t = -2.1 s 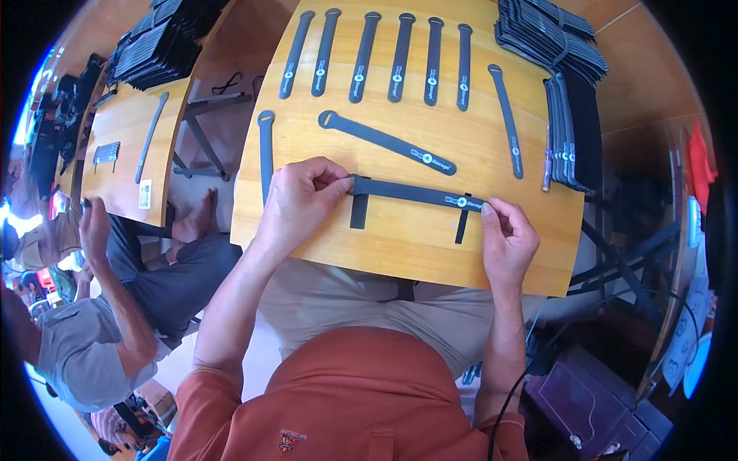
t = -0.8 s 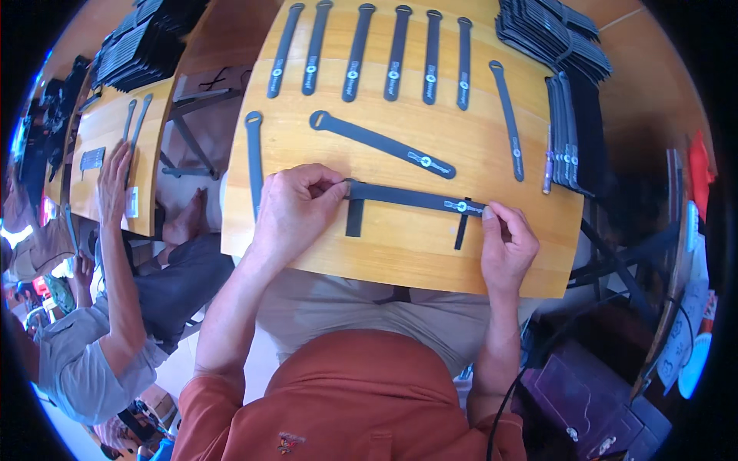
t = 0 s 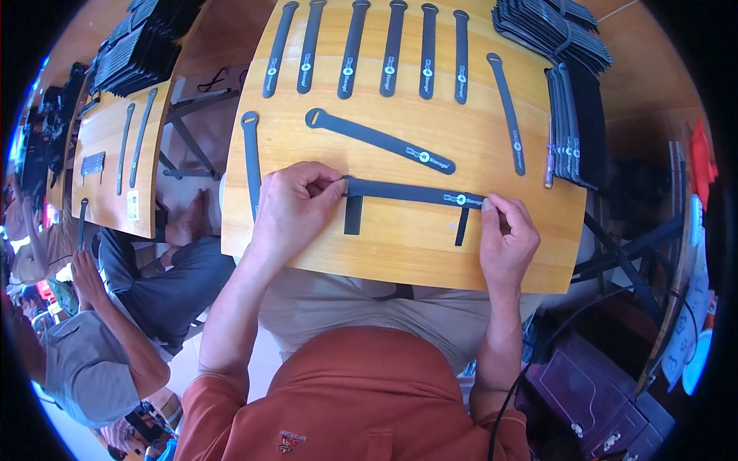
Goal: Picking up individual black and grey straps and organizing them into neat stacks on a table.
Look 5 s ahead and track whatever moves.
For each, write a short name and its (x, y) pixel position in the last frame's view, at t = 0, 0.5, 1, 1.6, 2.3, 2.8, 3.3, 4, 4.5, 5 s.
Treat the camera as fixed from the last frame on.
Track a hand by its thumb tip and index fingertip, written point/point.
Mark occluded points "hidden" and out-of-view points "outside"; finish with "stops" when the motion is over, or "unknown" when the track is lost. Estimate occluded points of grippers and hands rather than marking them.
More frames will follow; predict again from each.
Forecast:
grey strap with logo: (381, 139) (381, 139) (381, 139) (381, 139) (381, 139) (381, 139) (381, 139) (379, 134) (388, 244) (405, 224)
left hand: (339, 183)/(335, 181) (337, 186)/(334, 178) (337, 183)/(340, 177) (351, 187)/(337, 177) (350, 185)/(336, 175) (391, 226)/(384, 187) (362, 228)/(352, 184) (344, 209)/(315, 160) (325, 223)/(316, 196) (329, 214)/(336, 214)
right hand: (488, 203)/(490, 196) (486, 204)/(488, 196) (485, 204)/(486, 195) (484, 203)/(484, 194) (380, 231)/(396, 190) (433, 229)/(460, 190) (437, 225)/(460, 192) (429, 168)/(427, 157) (434, 260)/(438, 252) (470, 234)/(467, 226)

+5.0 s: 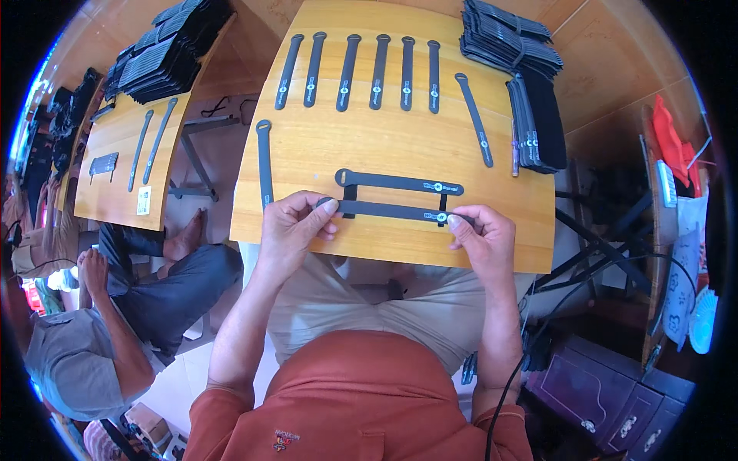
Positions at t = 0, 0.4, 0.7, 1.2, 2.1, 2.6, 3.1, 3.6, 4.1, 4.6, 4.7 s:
grey strap with logo: (394, 211) (398, 198) (399, 192) stops
left hand: (330, 201)/(335, 204) (335, 195)/(336, 196) (334, 188)/(334, 188) (332, 184)/(330, 183) (334, 192)/(332, 189) (336, 188)/(334, 187) (335, 188)/(333, 188) (332, 191)/(329, 190) stops
right hand: (451, 217)/(449, 213) (464, 204)/(459, 199) stops

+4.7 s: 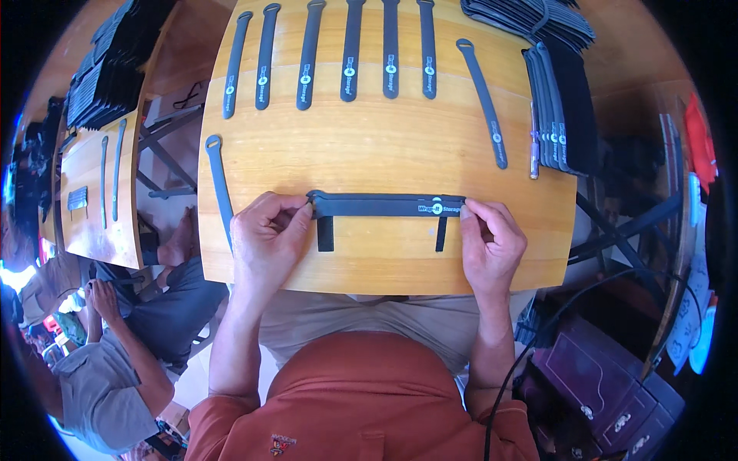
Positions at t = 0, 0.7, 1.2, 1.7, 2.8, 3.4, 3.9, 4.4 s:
grey strap with logo: (220, 192) (220, 192) (220, 192) (220, 192) (220, 192) (220, 192) (232, 227) (304, 297)
left hand: (305, 210)/(302, 206) (306, 207)/(303, 206) (308, 208)/(302, 205) (308, 205)/(309, 197) (330, 200)/(307, 193) (288, 275)/(280, 270) (250, 297)/(259, 283) (246, 281)/(267, 275)
right hand: (466, 210)/(468, 203) (465, 209)/(467, 202) (467, 209)/(468, 203) (467, 207)/(468, 200) (418, 236)/(442, 193) (367, 259)/(374, 223) (277, 291)/(263, 277) (376, 320)/(374, 318)

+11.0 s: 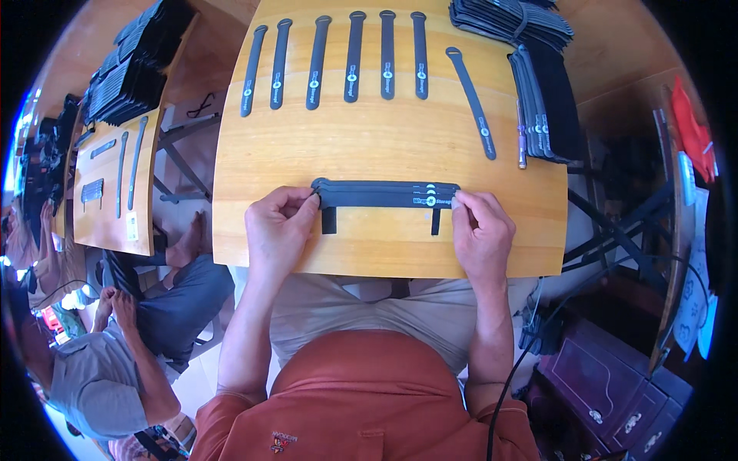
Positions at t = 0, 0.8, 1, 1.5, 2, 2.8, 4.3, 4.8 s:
grey strap with logo: (474, 101) (474, 101) (474, 101) (474, 101) (474, 101) (470, 94) (363, 278) (382, 240)
left hand: (314, 197)/(313, 196) (317, 194)/(312, 191) (315, 192)/(311, 190) (336, 217)/(332, 189) (330, 244)/(325, 195) (322, 244)/(315, 198) (299, 259)/(309, 244) (311, 233)/(318, 229)
right hand: (458, 202)/(459, 196) (459, 201)/(458, 191) (406, 217)/(407, 192) (366, 225)/(372, 197) (429, 228)/(438, 203) (481, 129)/(488, 126) (425, 289)/(425, 278) (454, 242)/(454, 226)

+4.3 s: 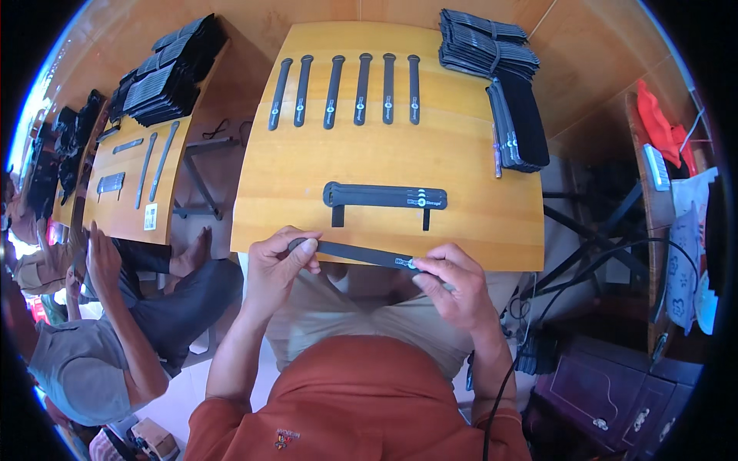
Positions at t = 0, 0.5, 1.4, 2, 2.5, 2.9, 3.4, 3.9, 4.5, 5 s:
grey strap with logo: (367, 255) (381, 231) (383, 202) stops
left hand: (311, 244)/(320, 234) (322, 227)/(327, 225) (323, 204)/(324, 203) (321, 208)/(321, 207) stops
right hand: (419, 275)/(418, 262) (442, 240)/(442, 227) (448, 208)/(446, 199) (447, 209)/(447, 202) (446, 211)/(447, 205) stops

